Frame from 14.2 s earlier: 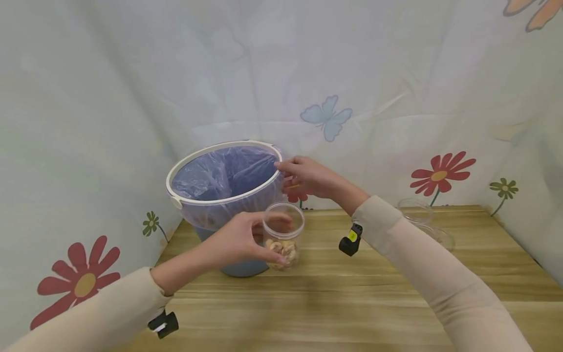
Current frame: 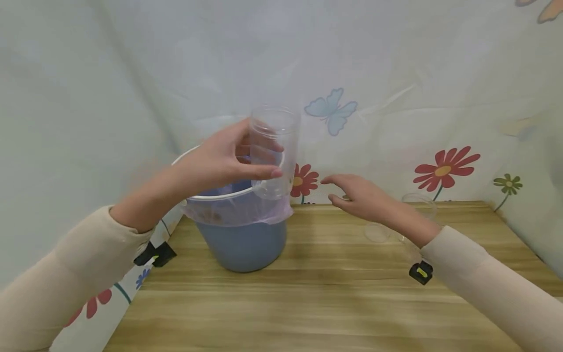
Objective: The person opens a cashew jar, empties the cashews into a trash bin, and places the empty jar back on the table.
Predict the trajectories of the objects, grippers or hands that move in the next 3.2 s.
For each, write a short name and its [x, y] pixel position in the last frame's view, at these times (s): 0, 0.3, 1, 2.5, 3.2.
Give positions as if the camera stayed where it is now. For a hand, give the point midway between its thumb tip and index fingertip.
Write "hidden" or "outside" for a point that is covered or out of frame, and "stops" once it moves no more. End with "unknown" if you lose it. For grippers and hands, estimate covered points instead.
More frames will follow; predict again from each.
clear plastic cashew jar: [274, 153] [283, 177] [313, 207] [348, 218] [352, 215]
left hand: [275, 155] [280, 179] [310, 211] [345, 214] [346, 215]
right hand: [318, 190] [336, 193] [368, 196] [367, 224] [366, 231]

